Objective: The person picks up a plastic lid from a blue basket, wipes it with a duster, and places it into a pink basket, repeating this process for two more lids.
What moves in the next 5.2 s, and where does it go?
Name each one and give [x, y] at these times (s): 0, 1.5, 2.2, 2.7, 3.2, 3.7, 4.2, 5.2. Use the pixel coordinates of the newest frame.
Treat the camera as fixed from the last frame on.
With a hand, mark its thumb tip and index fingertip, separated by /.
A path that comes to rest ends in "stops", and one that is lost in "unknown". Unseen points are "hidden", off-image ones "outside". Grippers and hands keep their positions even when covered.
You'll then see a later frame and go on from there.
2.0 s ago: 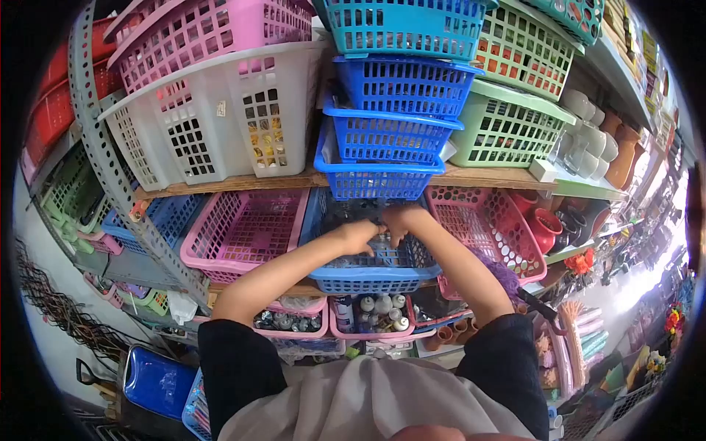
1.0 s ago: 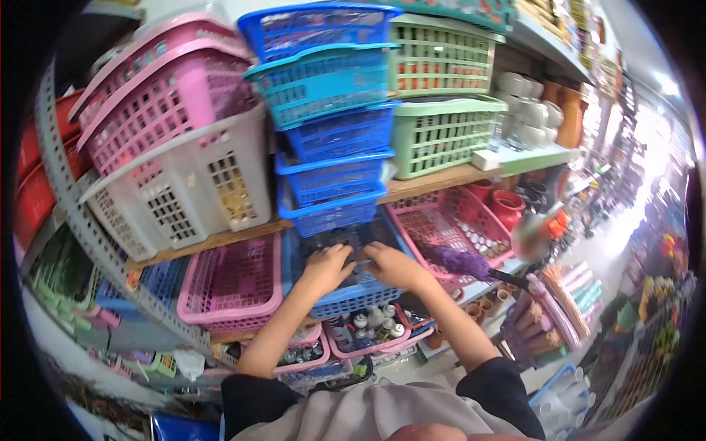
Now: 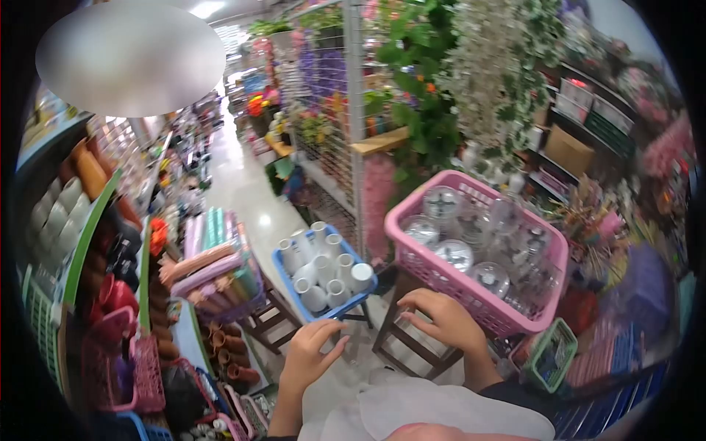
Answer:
purple and brown feather duster: [124, 373] [124, 373] [124, 373] [124, 373] [122, 379] [145, 393] [231, 420] [168, 386]
clear round plastic lid: hidden [525, 246] [230, 369] outside outside outside outside outside
left hand: [345, 340]/[343, 326] [513, 243]/[519, 234] [214, 388]/[223, 365] outside outside outside outside outside
right hand: [408, 318]/[406, 306] [502, 277]/[554, 239] [258, 395]/[230, 340] outside/[118, 418] [134, 380]/[127, 366] [188, 378]/[163, 363] [249, 373]/[222, 378] [213, 406]/[209, 399]

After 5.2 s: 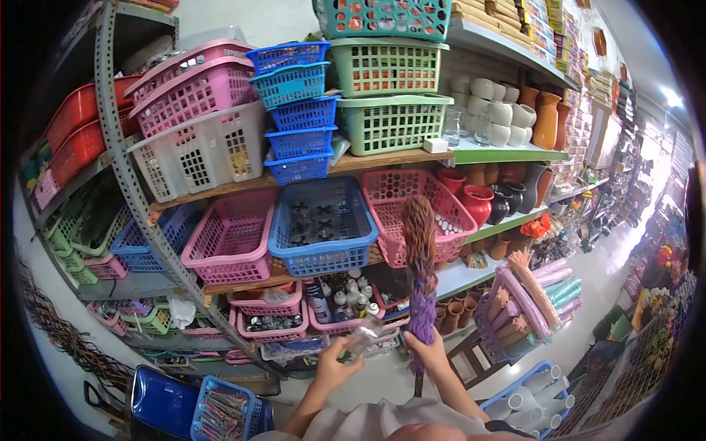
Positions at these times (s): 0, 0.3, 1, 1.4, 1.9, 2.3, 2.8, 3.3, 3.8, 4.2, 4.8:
purple and brown feather duster: [421, 287] [381, 282] [349, 344] [347, 338] [362, 321] [321, 348] [313, 355] [337, 343] [319, 356] [311, 364] [420, 223]
clear round plastic lid: [363, 336] [354, 336] [292, 340] [291, 339] [283, 337] [280, 336] [274, 334] [269, 332] [268, 314] [274, 320] [294, 311]
left hand: [359, 357]/[357, 346] [351, 370]/[358, 353] [291, 351]/[290, 329] [287, 349]/[287, 329] [282, 348]/[279, 329] [288, 352]/[281, 335] [281, 348]/[274, 329] [269, 342]/[266, 316] [257, 324]/[265, 320] [259, 328]/[271, 321] [282, 314]/[292, 307]
right hand: [407, 333]/[412, 327] [369, 335]/[375, 321] [377, 376]/[383, 358] [371, 379]/[376, 362] [377, 362]/[388, 347] [358, 382]/[359, 361] [352, 386]/[355, 369] [359, 381]/[365, 368] [355, 386]/[357, 368] [353, 389]/[353, 374] [430, 259]/[443, 246]

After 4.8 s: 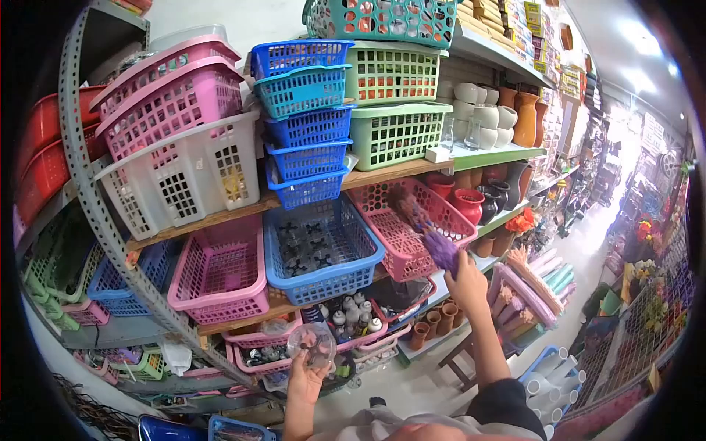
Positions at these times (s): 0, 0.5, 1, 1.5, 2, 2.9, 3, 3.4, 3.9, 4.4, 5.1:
purple and brown feather duster: [431, 235] [407, 238] [424, 242] stops
clear round plastic lid: [311, 345] [332, 296] [308, 248] [288, 238] [292, 241] hidden hidden hidden hidden hidden hidden
left hand: [300, 351]/[308, 341] [322, 299]/[323, 286] [310, 262]/[306, 232] [292, 251]/[285, 233] [281, 247]/[282, 246] [450, 360]/[462, 346] [478, 382]/[492, 369] outside unknown
right hand: [448, 271]/[460, 256] [419, 246]/[429, 240] [320, 240]/[312, 235] [293, 243]/[292, 232] [300, 255]/[295, 239] [484, 378]/[495, 364] [507, 408]/[521, 395] unknown

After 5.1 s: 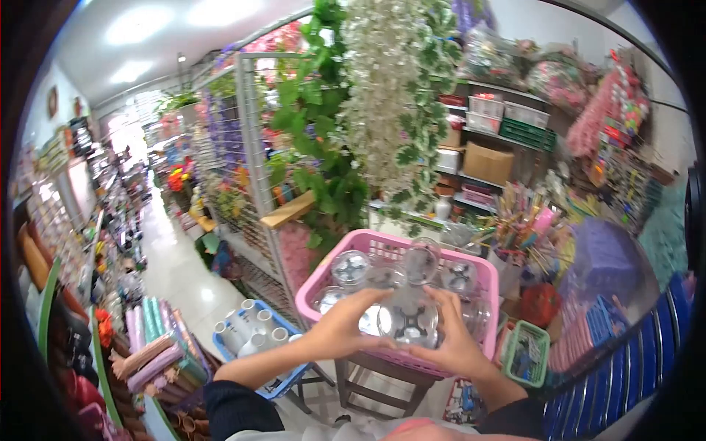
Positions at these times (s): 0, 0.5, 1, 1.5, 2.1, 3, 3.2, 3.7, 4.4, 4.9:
clear round plastic lid: [410, 318] [236, 412] hidden hidden hidden outside outside outside outside hidden
left hand: [391, 346]/[391, 293] [256, 437]/[214, 394] unknown
right hand: [405, 352]/[428, 288] [265, 435]/[238, 377] unknown

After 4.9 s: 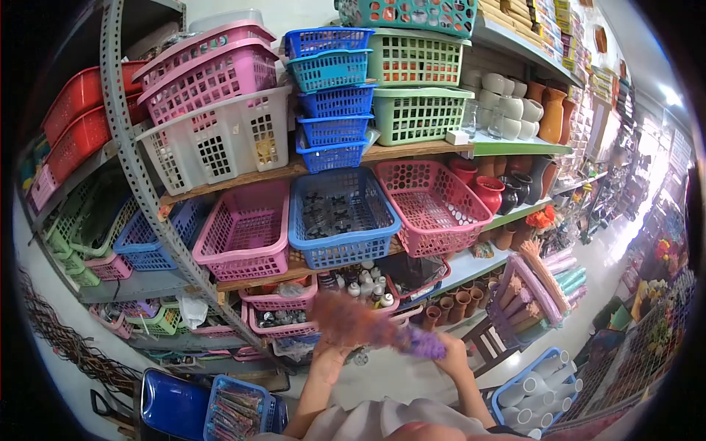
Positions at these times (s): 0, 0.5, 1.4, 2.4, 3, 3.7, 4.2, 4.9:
purple and brown feather duster: [392, 334] [389, 320] [337, 360] [332, 362] [332, 352] [430, 231] [426, 216] [439, 221]
clear round plastic lid: [358, 335] [328, 328] [286, 326] [273, 324] [295, 319] [333, 280] [343, 247] [340, 209]
left hand: [339, 339]/[337, 322] [323, 338]/[317, 323] [295, 346]/[291, 337] [264, 341]/[271, 326] [277, 332]/[283, 325] [320, 284]/[330, 274] [332, 251]/[338, 244] [325, 210]/[332, 211]
right hand: [427, 349]/[432, 337] [421, 346]/[424, 340] [385, 370]/[386, 362] [372, 371]/[373, 364] [375, 370]/[374, 358] [437, 271]/[458, 255] [433, 224]/[442, 221] [346, 225]/[344, 186]

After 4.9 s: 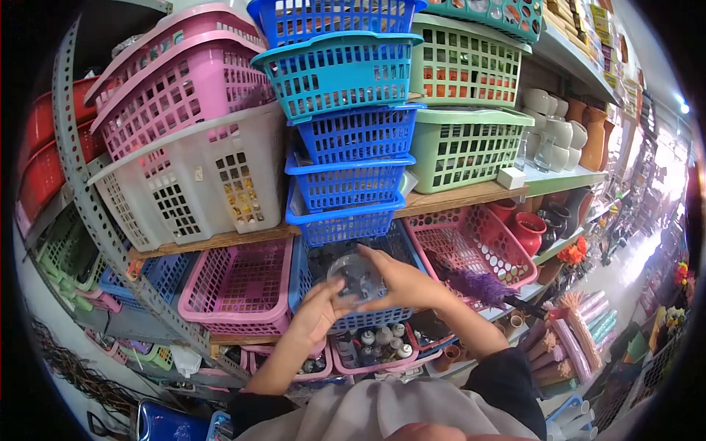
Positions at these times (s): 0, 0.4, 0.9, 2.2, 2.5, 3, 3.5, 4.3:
clear round plastic lid: [355, 280] [331, 249] [346, 240] hidden hidden hidden hidden hidden
left hand: [335, 280]/[345, 277] [329, 229]/[330, 229] [357, 226]/[348, 217] [404, 433]/[432, 405] outside unknown
right hand: [364, 308]/[362, 249] [339, 254]/[333, 227] [331, 247]/[328, 217] [441, 440]/[467, 413] outside unknown

